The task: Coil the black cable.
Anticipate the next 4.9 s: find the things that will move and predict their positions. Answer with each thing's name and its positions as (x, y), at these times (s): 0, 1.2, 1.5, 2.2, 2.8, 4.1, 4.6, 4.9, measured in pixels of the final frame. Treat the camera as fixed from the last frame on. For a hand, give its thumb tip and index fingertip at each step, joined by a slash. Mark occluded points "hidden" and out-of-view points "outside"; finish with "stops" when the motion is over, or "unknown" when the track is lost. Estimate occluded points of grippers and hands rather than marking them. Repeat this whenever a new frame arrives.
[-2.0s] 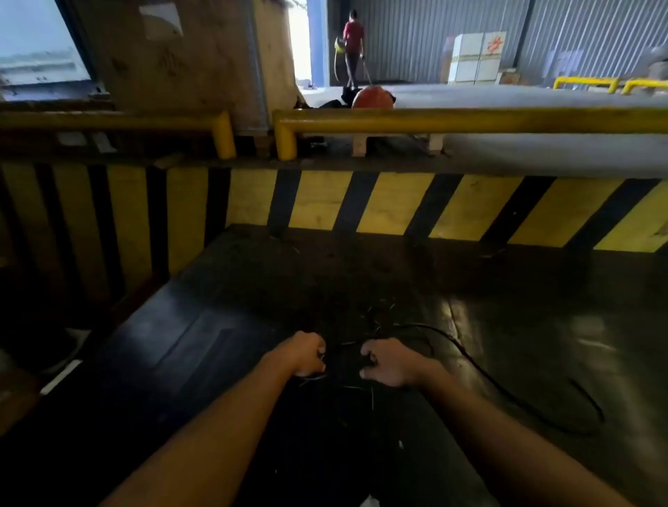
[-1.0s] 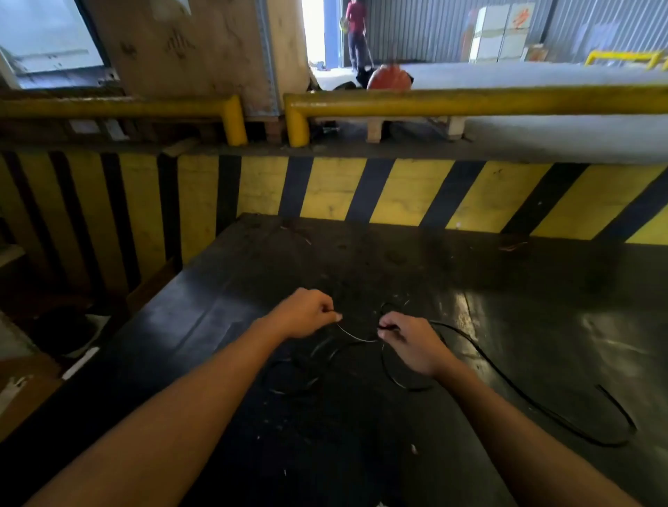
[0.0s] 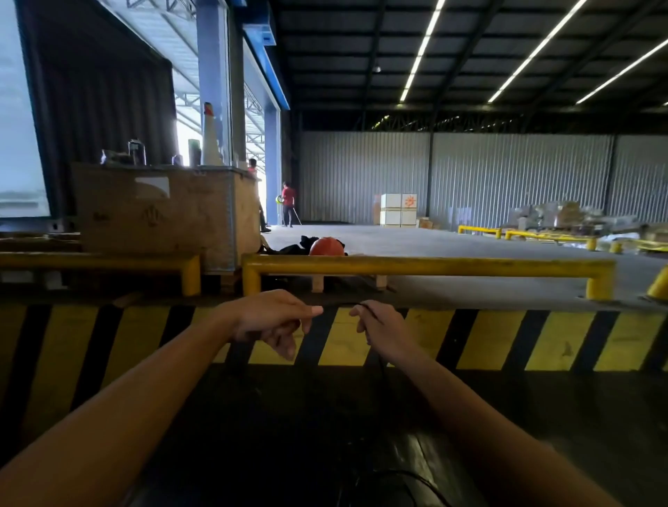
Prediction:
black cable: (378, 366) (328, 314) (298, 341) (323, 283) (318, 354) (291, 315) (320, 319) (306, 301)
left hand: (321, 311)/(309, 333) (326, 272)/(361, 272) (307, 270)/(322, 262) (315, 240)/(343, 231) (334, 326)/(358, 337) (302, 278)/(316, 279) (322, 275)/(364, 279) (314, 267)/(336, 263)
right hand: (359, 303)/(348, 313) (341, 335)/(335, 339) (329, 375)/(337, 388) (330, 364)/(329, 373) (377, 281)/(382, 289) (329, 357)/(337, 371) (352, 334)/(349, 344) (320, 366)/(330, 376)

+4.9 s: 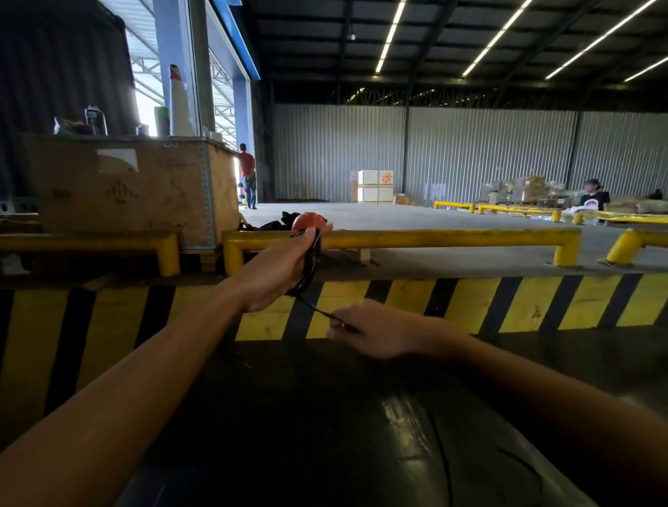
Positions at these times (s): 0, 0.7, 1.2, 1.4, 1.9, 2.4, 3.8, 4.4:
black cable: (308, 267) (331, 243) (269, 313) (291, 342) (326, 239) (349, 306) (327, 300) (352, 339)
left hand: (315, 231)/(335, 228) (328, 199)/(367, 198) (292, 299)/(277, 324) (322, 312)/(339, 326) (327, 204)/(348, 202) (358, 256)/(407, 263) (339, 265)/(357, 267) (360, 272)/(369, 340)
right hand: (325, 330)/(335, 339) (350, 307)/(350, 316) (384, 282)/(398, 292) (395, 233)/(403, 237) (322, 334)/(329, 343) (383, 270)/(392, 284) (343, 345)/(348, 354) (386, 301)/(378, 311)

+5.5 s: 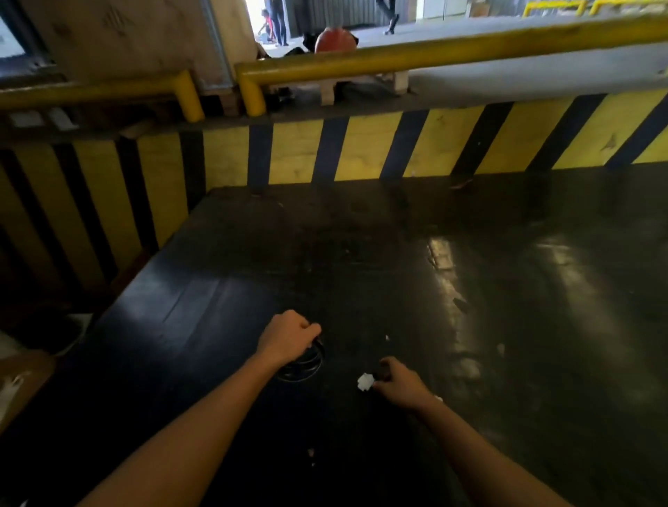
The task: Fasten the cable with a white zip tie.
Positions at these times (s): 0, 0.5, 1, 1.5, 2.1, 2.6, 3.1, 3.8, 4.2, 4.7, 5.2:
black cable: (301, 361) (282, 389) (305, 370) (351, 294) (373, 268) (371, 265) (383, 264) (389, 240) (389, 241) (379, 232) (385, 234)
black tie strap with white tab: (366, 382) (364, 390) (363, 320) (379, 263) (402, 232) (420, 219) (420, 214) (421, 201) (419, 196) (399, 186) (400, 195)
left hand: (315, 327)/(301, 346) (294, 351)/(287, 370) (333, 334)/(332, 340) (376, 251)/(364, 277) (397, 220)/(390, 249) (396, 221)/(386, 246) (407, 218)/(400, 243) (392, 190)/(405, 207) (388, 189)/(393, 215) (375, 188)/(387, 201) (379, 186)/(386, 213)
right hand: (372, 385)/(378, 366) (373, 387)/(372, 384) (374, 318)/(370, 312) (376, 261)/(370, 260) (401, 227)/(393, 226) (438, 212)/(424, 217) (416, 220)/(416, 208) (412, 212)/(399, 210) (412, 202)/(409, 199) (384, 235)/(385, 213) (396, 223)/(394, 216)

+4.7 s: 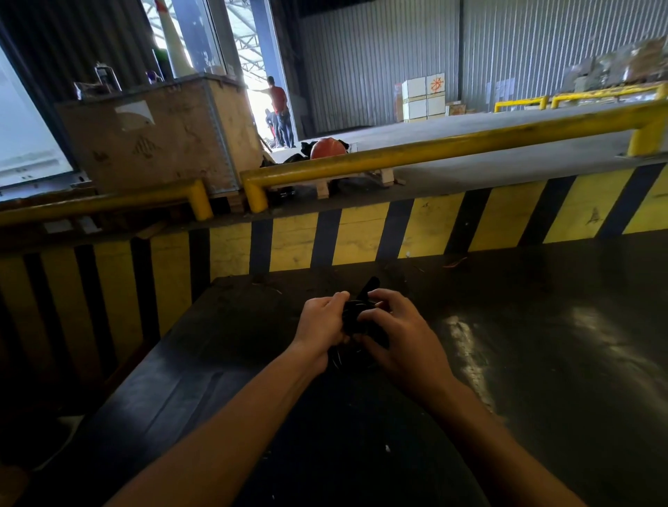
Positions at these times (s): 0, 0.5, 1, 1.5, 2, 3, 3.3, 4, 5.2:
black cable: (353, 337) (358, 339) (360, 344) (359, 361) (364, 380) (349, 494) (355, 465) (382, 349) (365, 323)
black tie strap with white tab: (368, 290) (369, 299) (373, 312) (374, 335) (381, 348) (369, 489) (369, 460) (409, 352) (384, 331)
black tie strap with white tab: hidden hidden hidden hidden hidden outside (431, 493) (391, 310) (397, 286)
left hand: (347, 291)/(359, 304) (350, 290)/(359, 316) (356, 299)/(363, 327) (362, 310)/(366, 340) (373, 331)/(375, 353) (355, 471)/(347, 448) (358, 450)/(365, 423) (386, 322)/(398, 320) (367, 284)/(376, 294)
right hand: (357, 340)/(357, 317) (368, 327)/(365, 321) (376, 328)/(374, 332) (381, 332)/(379, 335) (385, 341)/(392, 329) outside (431, 479)/(442, 491) (396, 303)/(395, 299) (391, 293)/(380, 283)

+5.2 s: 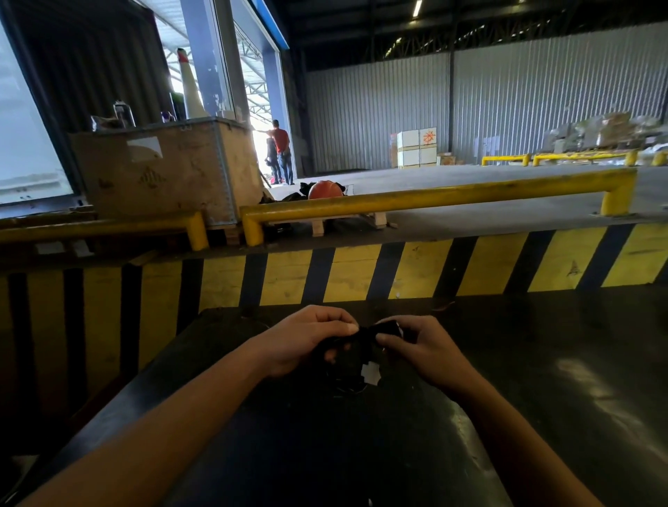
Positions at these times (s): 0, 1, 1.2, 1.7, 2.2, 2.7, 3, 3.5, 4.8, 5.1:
black cable: (353, 364) (347, 302) (346, 322) (359, 339) (360, 348) (355, 355) (357, 359) (365, 365) (364, 394) (368, 417)
black tie strap with white tab: (371, 373) (362, 336) (348, 359) (352, 376) (350, 386) (357, 389) (360, 389) (369, 398) (359, 428) (346, 435)
black tie strap with white tab: (384, 329) (380, 299) (402, 276) (375, 293) (365, 299) (360, 314) (359, 316) (368, 314) (368, 365) (383, 397)
left hand: (356, 325)/(364, 336) (336, 291)/(342, 281) (336, 310)/(341, 289) (352, 326)/(362, 305) (353, 326)/(366, 306) (351, 332)/(358, 318) (351, 334)/(358, 324) (359, 339)/(365, 323) (357, 368)/(369, 353) (350, 412)/(348, 421)
right hand: (379, 335)/(368, 325) (372, 307)/(371, 310) (396, 280)/(397, 285) (370, 303)/(367, 302) (369, 301)/(363, 305) (358, 344)/(355, 296) (357, 333)/(355, 296) (370, 321)/(371, 320) (369, 361)/(363, 358) (382, 395)/(379, 401)

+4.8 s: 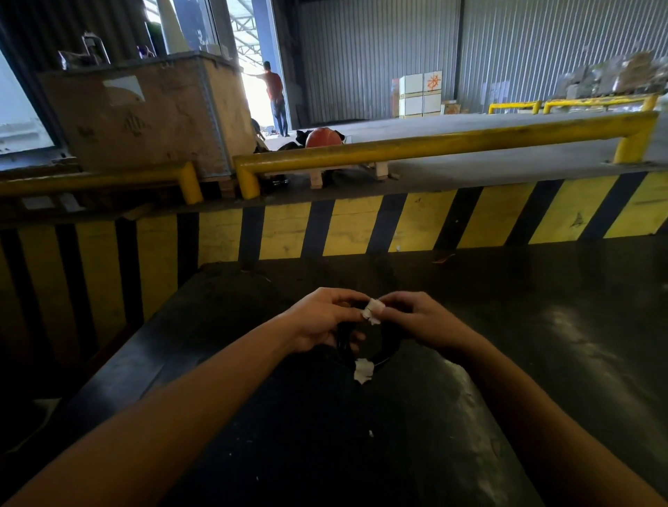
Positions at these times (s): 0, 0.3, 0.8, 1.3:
black cable: (368, 339) (371, 360) (366, 441) (367, 441)
black tie strap with white tab: (363, 370) (350, 377) (345, 442) (344, 440)
black tie strap with white tab: (373, 312) (385, 342) (384, 433) (384, 433)
left hand: (362, 314)/(374, 300) (353, 356)/(351, 364) (353, 437)/(344, 434) (343, 451)/(335, 433)
right hand: (374, 307)/(367, 305) (385, 340)/(382, 346) (382, 436)/(384, 439) (385, 368)/(394, 353)

